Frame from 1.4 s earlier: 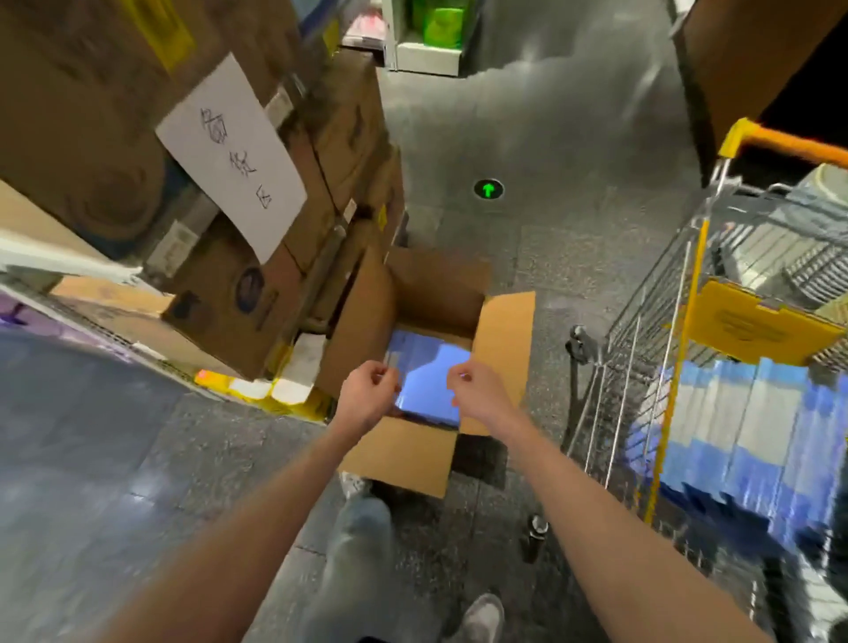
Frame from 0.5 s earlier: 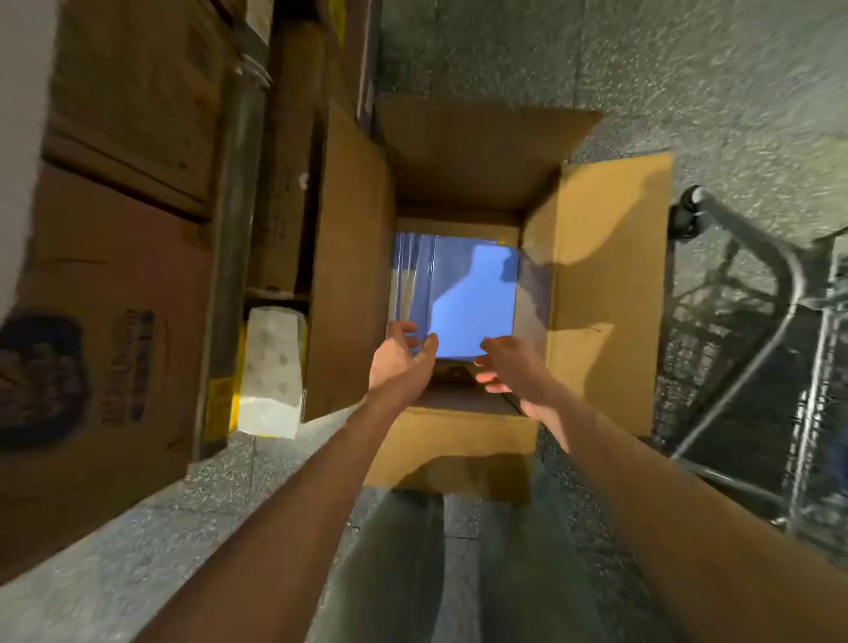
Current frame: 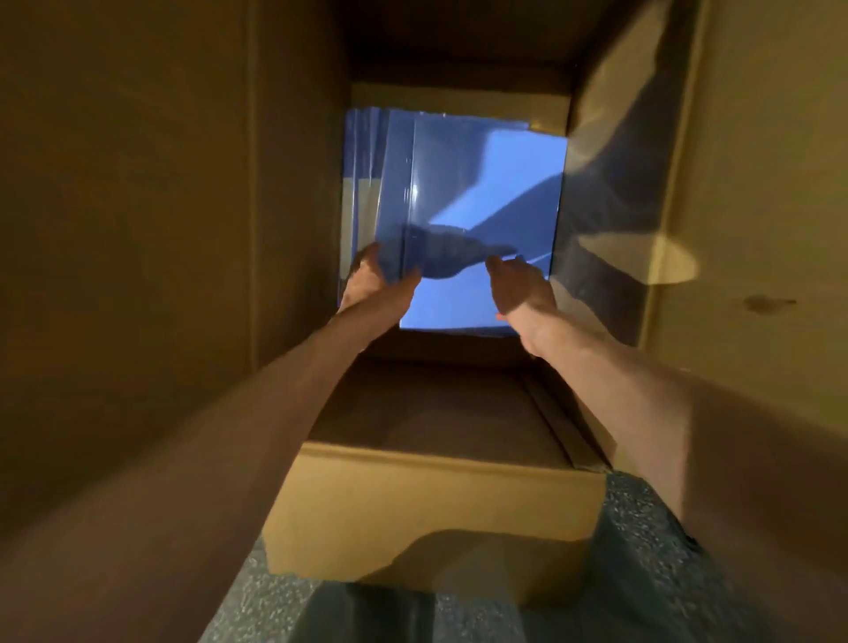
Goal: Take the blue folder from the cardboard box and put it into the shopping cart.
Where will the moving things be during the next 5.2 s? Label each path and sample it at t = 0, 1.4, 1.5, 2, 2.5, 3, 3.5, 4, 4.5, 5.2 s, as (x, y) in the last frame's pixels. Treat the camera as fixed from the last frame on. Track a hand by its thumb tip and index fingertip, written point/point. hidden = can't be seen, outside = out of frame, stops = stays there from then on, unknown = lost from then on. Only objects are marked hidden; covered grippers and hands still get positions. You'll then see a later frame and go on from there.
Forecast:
blue folder bundle: (474, 221) (560, 231) (551, 239) hidden hidden hidden hidden hidden hidden hidden
left hand: (420, 271)/(400, 260) (447, 254)/(479, 257) (442, 248)/(465, 246) unknown
right hand: (498, 260)/(493, 282) (556, 219)/(563, 224) (565, 229)/(563, 236) unknown

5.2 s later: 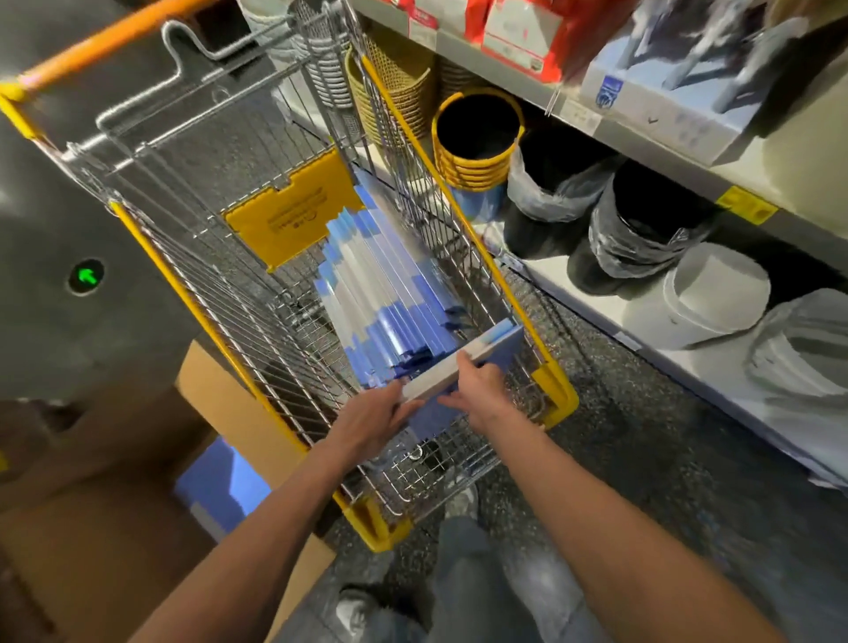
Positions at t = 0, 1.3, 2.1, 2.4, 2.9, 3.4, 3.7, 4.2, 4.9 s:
blue folder bundle: (440, 395) (411, 422) stops
blue folder: (225, 487) (225, 487) (225, 487) (225, 487) (225, 487) (230, 481) (240, 470) (228, 471) (104, 523)
left hand: (417, 397)/(397, 399) (234, 411)/(241, 394) outside (33, 615)/(50, 610) (164, 538)/(167, 538) (225, 510)/(205, 521) (235, 505)/(225, 506) (209, 495)/(218, 501) (102, 512)/(116, 522)
right hand: (458, 356)/(456, 370) (253, 394)/(265, 382) (46, 632)/(59, 634) (83, 570)/(100, 558) (192, 517)/(198, 518) (235, 491)/(245, 483) (248, 485)/(259, 477) (238, 488)/(247, 488) (92, 520)/(112, 505)

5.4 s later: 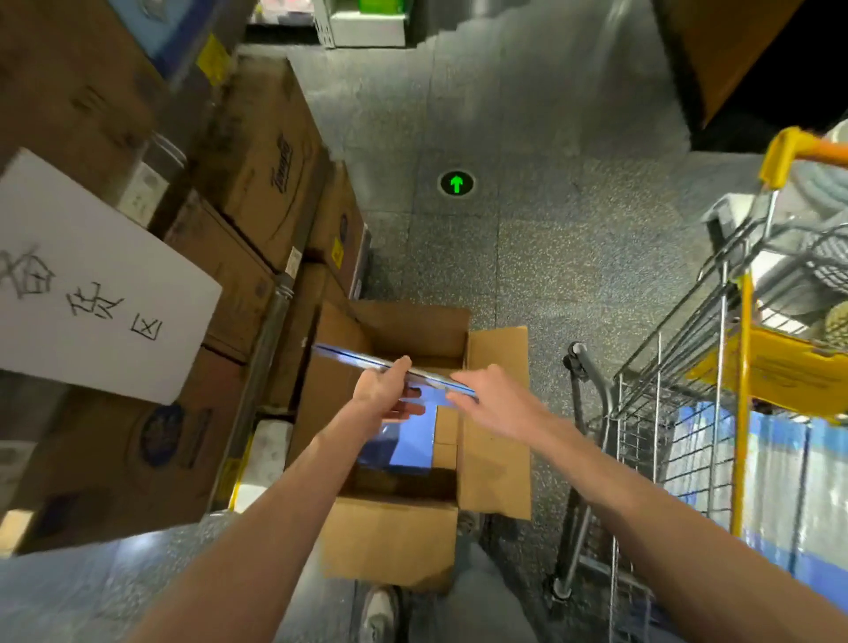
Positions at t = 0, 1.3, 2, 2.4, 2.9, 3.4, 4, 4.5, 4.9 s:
blue folder: (398, 375) outside outside outside outside outside outside stops
left hand: (410, 361)/(414, 385) outside outside outside outside outside outside outside (550, 574)/(540, 571)
right hand: (452, 393)/(460, 400) outside outside outside outside outside outside outside (613, 603)/(601, 630)

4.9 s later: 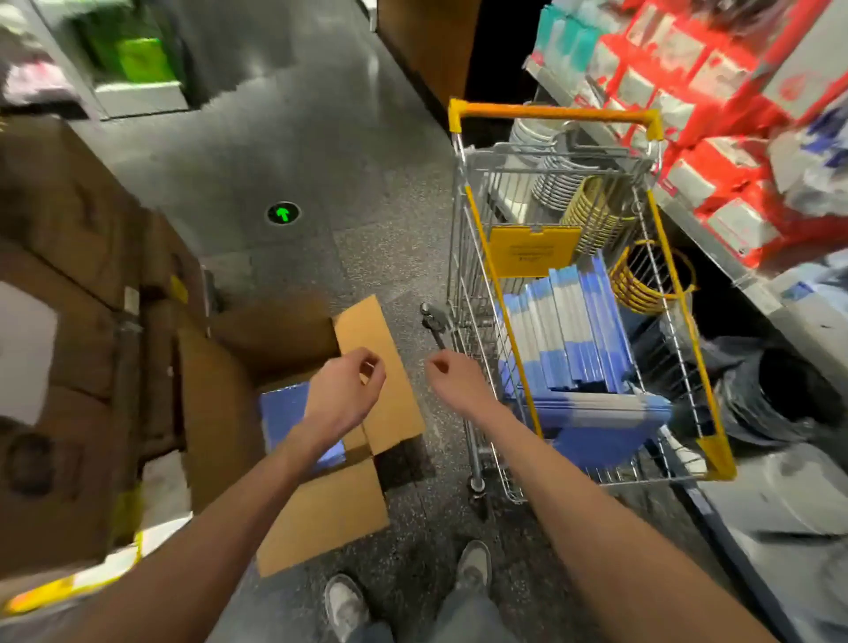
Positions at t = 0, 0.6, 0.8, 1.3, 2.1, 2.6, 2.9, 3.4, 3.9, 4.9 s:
blue folder bundle: (297, 424) (297, 424) (297, 424) (297, 424) (304, 417) (307, 418) (317, 421) (317, 423) (314, 424) (288, 392)
left hand: (382, 361)/(380, 369) (220, 400)/(221, 407) (224, 389)/(224, 394) (273, 421)/(265, 417) (307, 452)/(288, 443) (296, 446)/(268, 447) (295, 443)/(281, 436) (303, 447)/(280, 437) (285, 431)/(265, 440) (277, 381)/(271, 394)
right hand: (426, 365)/(425, 383) (284, 382)/(285, 393) (279, 381)/(280, 388) (302, 395)/(306, 400) (323, 432)/(328, 430) (323, 437)/(329, 427) (326, 442)/(333, 436) (319, 429)/(328, 417) (313, 425)/(321, 414) (288, 389)/(293, 399)

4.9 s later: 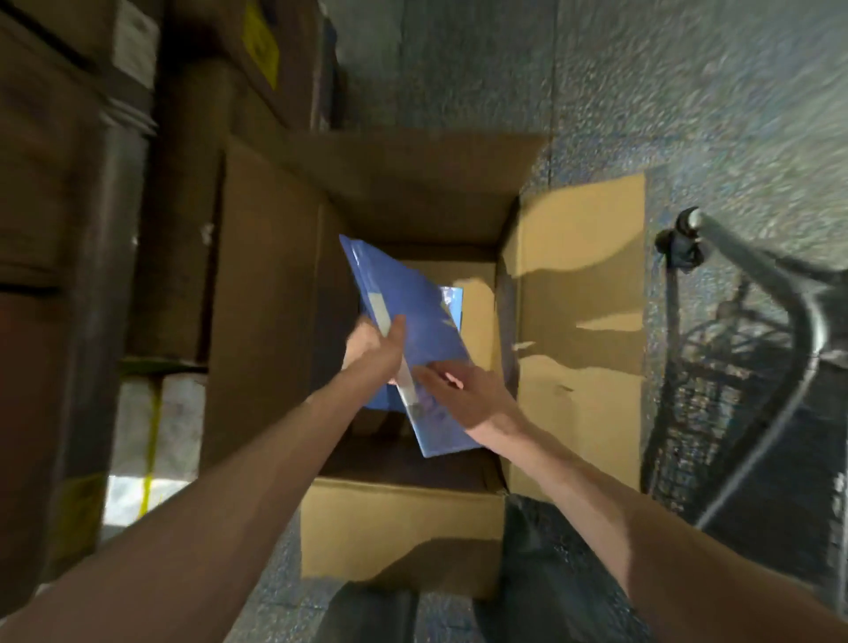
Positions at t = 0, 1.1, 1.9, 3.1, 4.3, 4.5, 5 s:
blue folder bundle: (413, 345) hidden hidden hidden outside outside outside

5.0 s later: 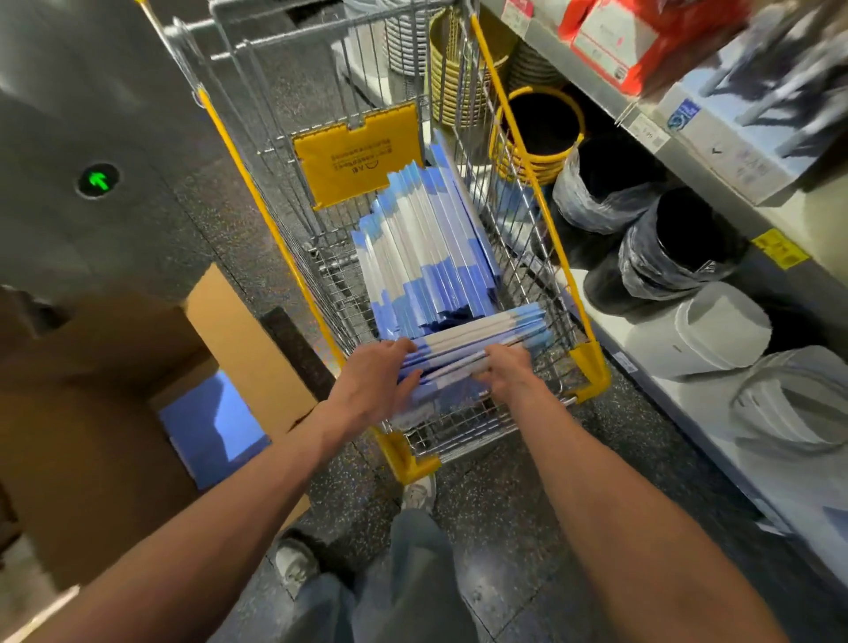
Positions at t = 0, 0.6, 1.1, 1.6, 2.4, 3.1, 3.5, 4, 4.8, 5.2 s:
blue folder bundle: (464, 374) (462, 392) stops
blue folder: (215, 427) (215, 427) (215, 427) (215, 427) (210, 422) (229, 423) (162, 421) outside outside (235, 450)
left hand: (423, 363)/(415, 343) (110, 424)/(115, 406) outside (90, 459)/(94, 461) (216, 451)/(191, 451) (201, 439)/(207, 447) (150, 412)/(157, 431) outside/(24, 409) outside (48, 473)/outside
right hand: (484, 356)/(488, 349) (175, 375)/(187, 367) (30, 453)/(42, 454) (129, 428)/(146, 425) (234, 444)/(231, 425) (231, 430)/(246, 412) (164, 416)/(178, 414) (35, 388)/(54, 390) outside (420, 388)/(472, 311)

